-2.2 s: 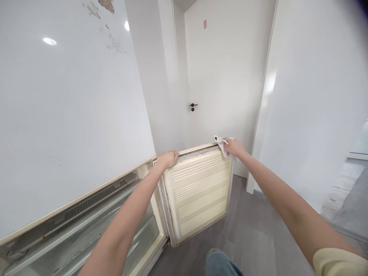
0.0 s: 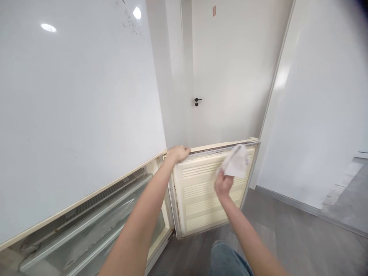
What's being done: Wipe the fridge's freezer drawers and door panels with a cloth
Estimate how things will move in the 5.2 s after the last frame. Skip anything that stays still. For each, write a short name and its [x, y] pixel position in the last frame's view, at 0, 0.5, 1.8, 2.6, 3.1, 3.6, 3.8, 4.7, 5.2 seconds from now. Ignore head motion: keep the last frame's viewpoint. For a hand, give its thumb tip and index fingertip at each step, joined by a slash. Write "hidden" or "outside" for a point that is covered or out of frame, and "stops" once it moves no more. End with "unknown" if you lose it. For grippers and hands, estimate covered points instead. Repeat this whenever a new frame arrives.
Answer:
white cloth: [236, 162] [185, 169] [232, 158] [259, 161] [203, 176] [186, 185] [205, 182] [230, 181] [185, 195]
right hand: [222, 169]/[225, 162] [174, 183]/[170, 172] [223, 166]/[225, 157] [246, 165]/[257, 159] [192, 183]/[195, 172] [183, 196]/[177, 187] [200, 192]/[196, 183] [218, 185]/[227, 178] [183, 208]/[176, 200]

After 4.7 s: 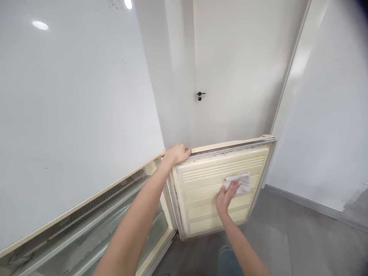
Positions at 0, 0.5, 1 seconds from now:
white cloth: [237, 184] [187, 199] [244, 187]
right hand: [224, 187]/[234, 180] [185, 213]/[178, 204] [233, 193]/[237, 184]

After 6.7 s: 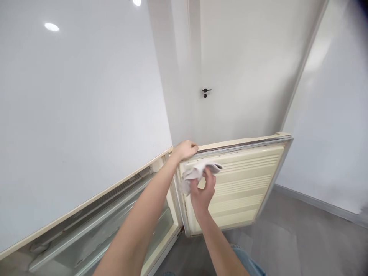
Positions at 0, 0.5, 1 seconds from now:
white cloth: [199, 172] [207, 159] [279, 151]
right hand: [191, 174]/[198, 166] [206, 168]/[208, 159] [275, 156]/[282, 146]

